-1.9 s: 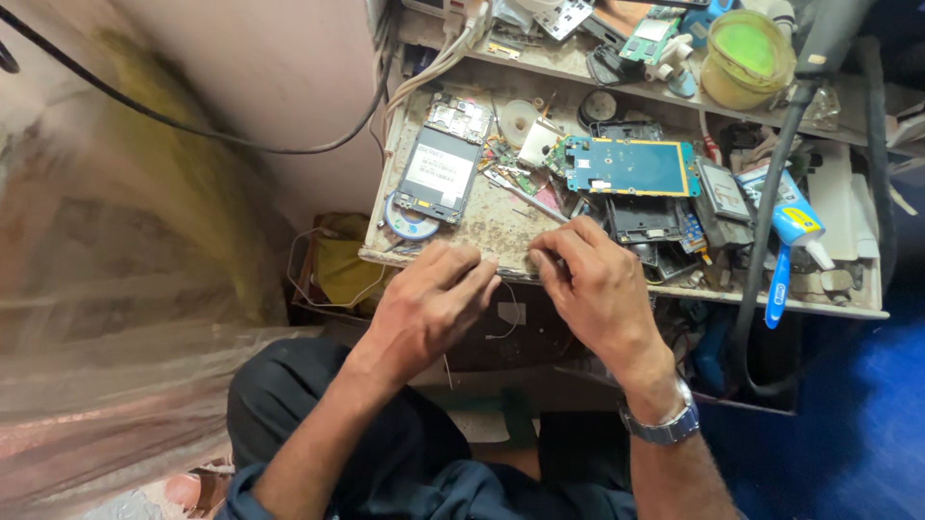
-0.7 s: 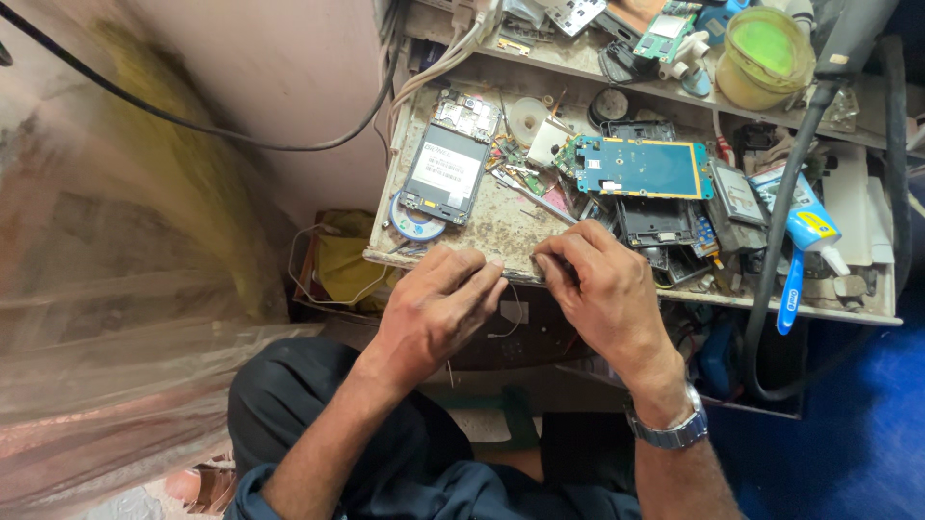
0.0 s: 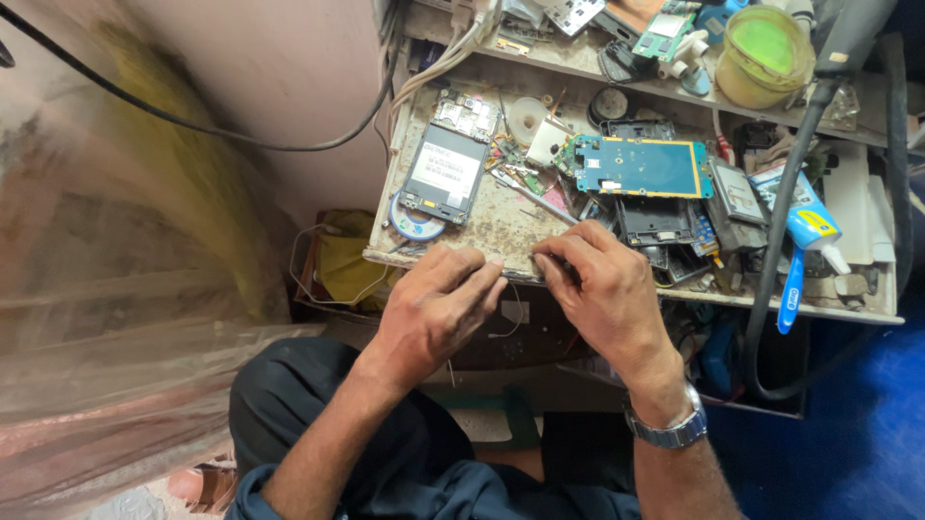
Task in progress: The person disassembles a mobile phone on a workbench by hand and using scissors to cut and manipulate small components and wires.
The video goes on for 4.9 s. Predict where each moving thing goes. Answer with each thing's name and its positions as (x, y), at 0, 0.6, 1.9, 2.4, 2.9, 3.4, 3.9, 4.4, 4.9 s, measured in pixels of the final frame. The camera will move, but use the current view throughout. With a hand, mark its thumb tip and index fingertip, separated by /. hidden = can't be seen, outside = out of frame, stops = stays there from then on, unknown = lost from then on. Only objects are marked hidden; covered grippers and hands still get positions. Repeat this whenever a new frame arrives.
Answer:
teal phone display panel: (642, 168) (642, 168) (660, 146) (710, 123) (694, 181) (645, 184) (636, 191) (659, 181) outside
black phone housing: (656, 221) (656, 221) (649, 200) (644, 199) (645, 206) (609, 223) (598, 217) hidden hidden
left hand: (500, 288)/(501, 264) (499, 287)/(498, 265) (493, 294)/(496, 269) (549, 209)/(575, 182) (583, 184)/(590, 180) (594, 197)/(588, 188) (580, 199)/(591, 167) (527, 240)/(544, 188) (356, 345)/(359, 313)
right hand: (539, 262)/(542, 249) (538, 264)/(541, 248) (666, 174)/(672, 137) (730, 151)/(742, 116) (717, 200)/(720, 181) (628, 230)/(671, 195) (606, 246)/(666, 180) (637, 233)/(688, 182) (876, 248)/outside

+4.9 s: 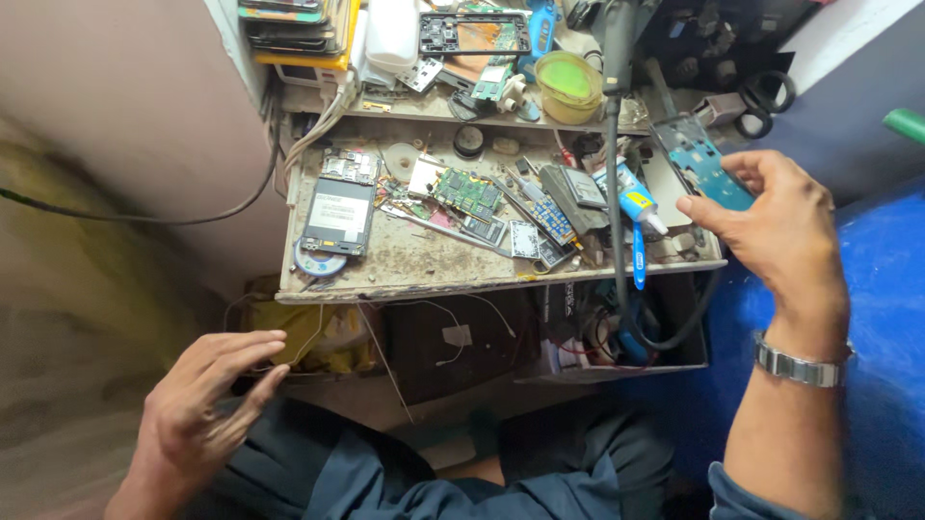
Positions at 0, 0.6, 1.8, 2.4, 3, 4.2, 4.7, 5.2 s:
teal phone display panel: (702, 165) (697, 181) outside outside hidden hidden hidden hidden
small dark phone screen part: (483, 228) (483, 228) (483, 228) (483, 228) (483, 228) (498, 227) (538, 183) hidden
left hand: (282, 370)/(277, 339) (432, 278)/(435, 247) (383, 410)/(376, 394) (379, 406)/(369, 390) (359, 423)/(354, 405) stops
right hand: (683, 201)/(731, 164) (679, 214)/(728, 183) outside outside (475, 201)/(489, 161) (485, 236)/(506, 216) (526, 182)/(537, 177) (466, 206)/(479, 168)

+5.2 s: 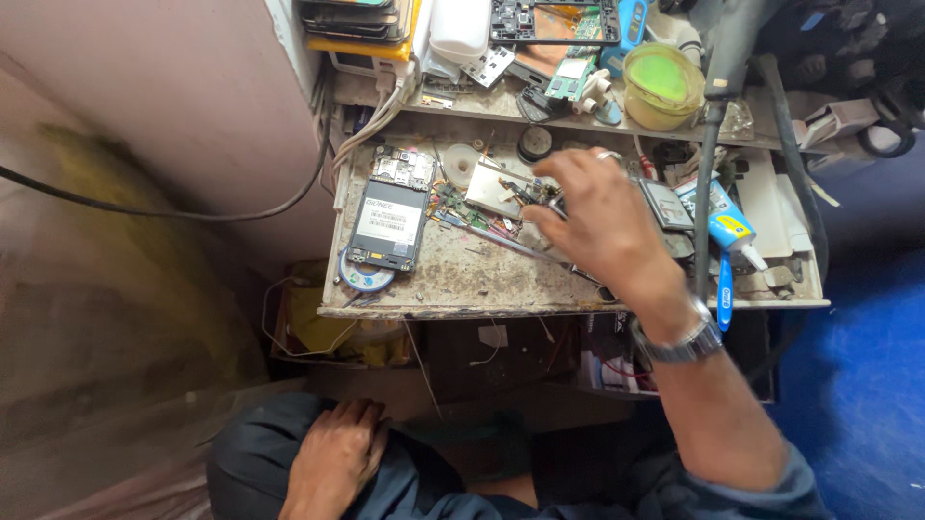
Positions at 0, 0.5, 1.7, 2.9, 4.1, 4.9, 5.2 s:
shiny rectangular metal plate: (494, 188) (496, 179) (566, 181) stops
metal tweezers: (499, 238) (499, 238) (485, 231) (517, 198) (508, 210) (510, 217) (523, 225)
right hand: (523, 218)/(542, 176) (523, 183)/(529, 166) (513, 250)/(525, 243) (536, 231)/(554, 226) (520, 255)/(531, 251) (514, 254)/(520, 246) (557, 231)/(565, 221)

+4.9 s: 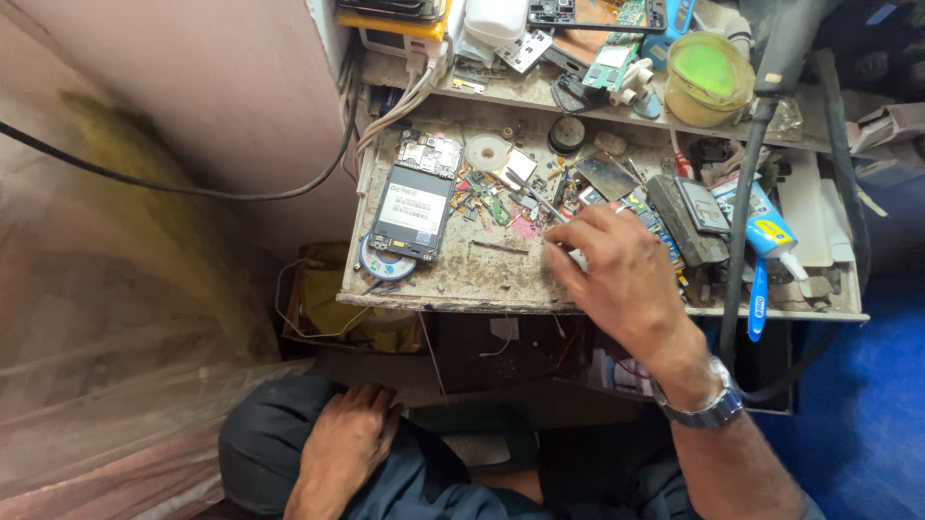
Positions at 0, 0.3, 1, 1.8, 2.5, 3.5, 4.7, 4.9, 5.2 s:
green circuit board: hidden hidden hidden hidden (616, 211) hidden (670, 179) (664, 189) hidden
shiny rectangular metal plate: (607, 176) (607, 176) (604, 180) (611, 179) (647, 153) (610, 215) (706, 171) (694, 190) (627, 224)
metal tweezers: (551, 209) (567, 224) stops
right hand: (548, 249)/(556, 240) (596, 227)/(604, 217) (599, 209)/(624, 184) (593, 214)/(620, 175) (657, 173)/(667, 153) (582, 247)/(634, 219) (687, 192)/(700, 168) (685, 199)/(690, 176) (630, 263)/(640, 224)

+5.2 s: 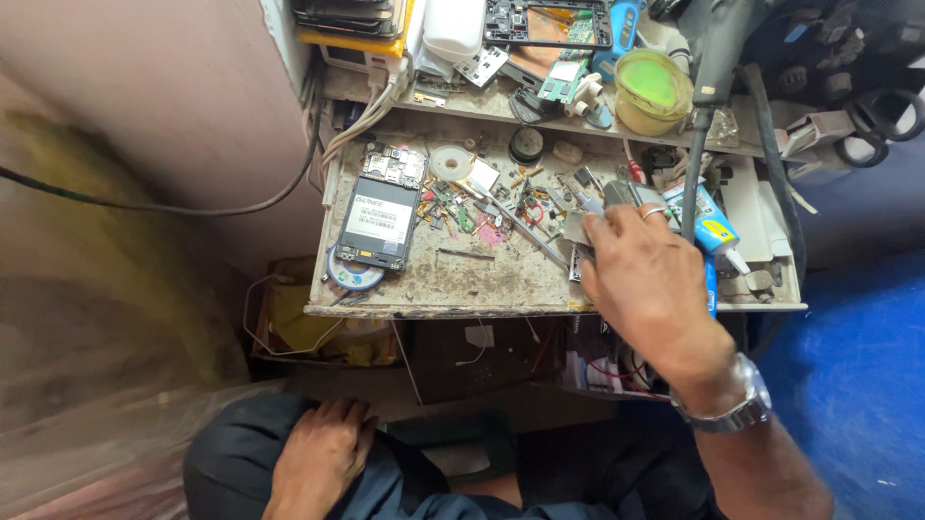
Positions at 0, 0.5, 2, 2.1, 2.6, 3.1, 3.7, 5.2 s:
shiny rectangular metal plate: (581, 228) hidden hidden hidden hidden hidden (588, 246) (588, 246)
scissors with dark handles: (869, 131) (869, 131) (869, 131) (869, 131) (869, 131) (869, 131) (869, 131) outside
tiny phone component: hidden hidden hidden hidden hidden (547, 250) (483, 289) (431, 272)
left hand: (371, 424)/(364, 405) (371, 424)/(366, 408) (370, 427)/(364, 411) (370, 427)/(363, 412) (366, 429)/(361, 413) (405, 407)/(400, 391) (475, 308)/(480, 286) (421, 269)/(425, 271)
right hand: (587, 266)/(595, 228) (544, 203)/(555, 198) (543, 202)/(567, 204) (543, 201)/(565, 203) (542, 204)/(560, 204) (549, 244)/(553, 243) (494, 289)/(501, 253) outside

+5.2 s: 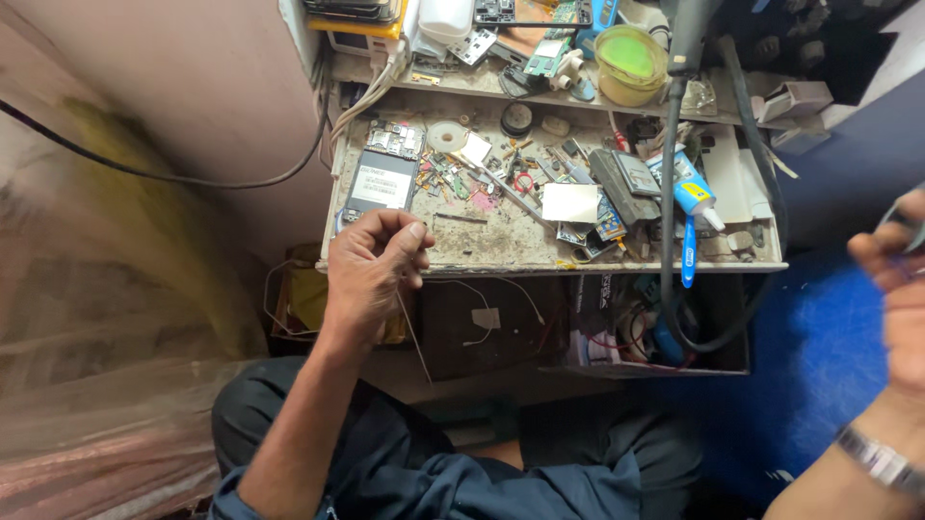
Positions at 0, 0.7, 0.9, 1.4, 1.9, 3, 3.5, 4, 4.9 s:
scissors with dark handles: (903, 224) (504, 322) (490, 324) (482, 313) stops
tiny phone component: (428, 230) (459, 230) (462, 236) (464, 242) stops
left hand: (418, 227)/(422, 229) (450, 232)/(458, 235) (453, 234)/(460, 238) (457, 240)/(463, 246) stops
right hand: outside/(903, 260) (480, 370)/(496, 303) (469, 366)/(493, 306) (463, 356)/(487, 302) (460, 354)/(487, 294) (461, 353)/(485, 301) (460, 347)/(488, 299) (459, 350)/(489, 296) (461, 349)/(484, 302)

